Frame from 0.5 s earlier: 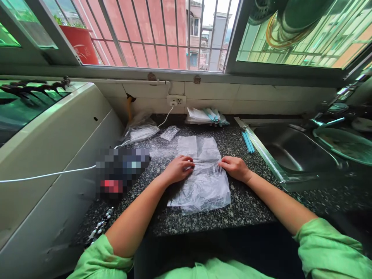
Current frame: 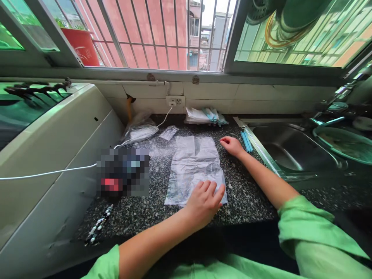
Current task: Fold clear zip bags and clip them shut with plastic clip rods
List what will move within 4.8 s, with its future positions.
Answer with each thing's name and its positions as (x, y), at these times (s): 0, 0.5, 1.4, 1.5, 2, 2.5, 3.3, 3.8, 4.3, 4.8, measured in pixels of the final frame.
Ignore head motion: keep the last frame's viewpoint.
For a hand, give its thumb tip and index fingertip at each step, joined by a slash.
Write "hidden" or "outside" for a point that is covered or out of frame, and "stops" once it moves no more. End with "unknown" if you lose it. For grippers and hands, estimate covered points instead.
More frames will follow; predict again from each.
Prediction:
clear plastic zip bag: (196, 168) (189, 174) (206, 187) (207, 187) (208, 186) (213, 185) (206, 205) (199, 175) (201, 179) (202, 178)
left hand: (222, 200)/(223, 186) (200, 209)/(205, 206) (240, 258)/(244, 247) (236, 263)/(242, 246) (197, 229)/(202, 222) (183, 203)/(189, 197) (178, 211)/(187, 204) (182, 185)/(182, 189) (180, 187)/(169, 167) (212, 200)/(211, 189)
right hand: (220, 143)/(218, 143) (208, 143)/(213, 144) (225, 154)/(224, 155) (225, 152)/(223, 153) (224, 179)/(226, 181) (240, 195)/(233, 191) (223, 191)/(223, 194) (222, 179)/(223, 181) (232, 189)/(228, 178) (219, 155)/(220, 157)

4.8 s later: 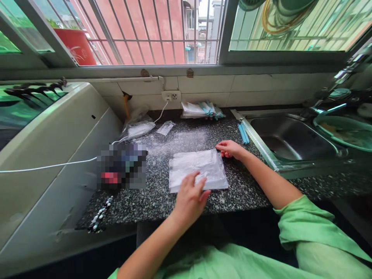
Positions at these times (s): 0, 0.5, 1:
clear plastic zip bag: (198, 169) (204, 172) (209, 172)
left hand: (206, 188)/(206, 178) (232, 207)/(231, 188) (232, 214)/(236, 196)
right hand: (214, 147)/(215, 149) (226, 158)/(227, 157) (232, 158)/(230, 158)

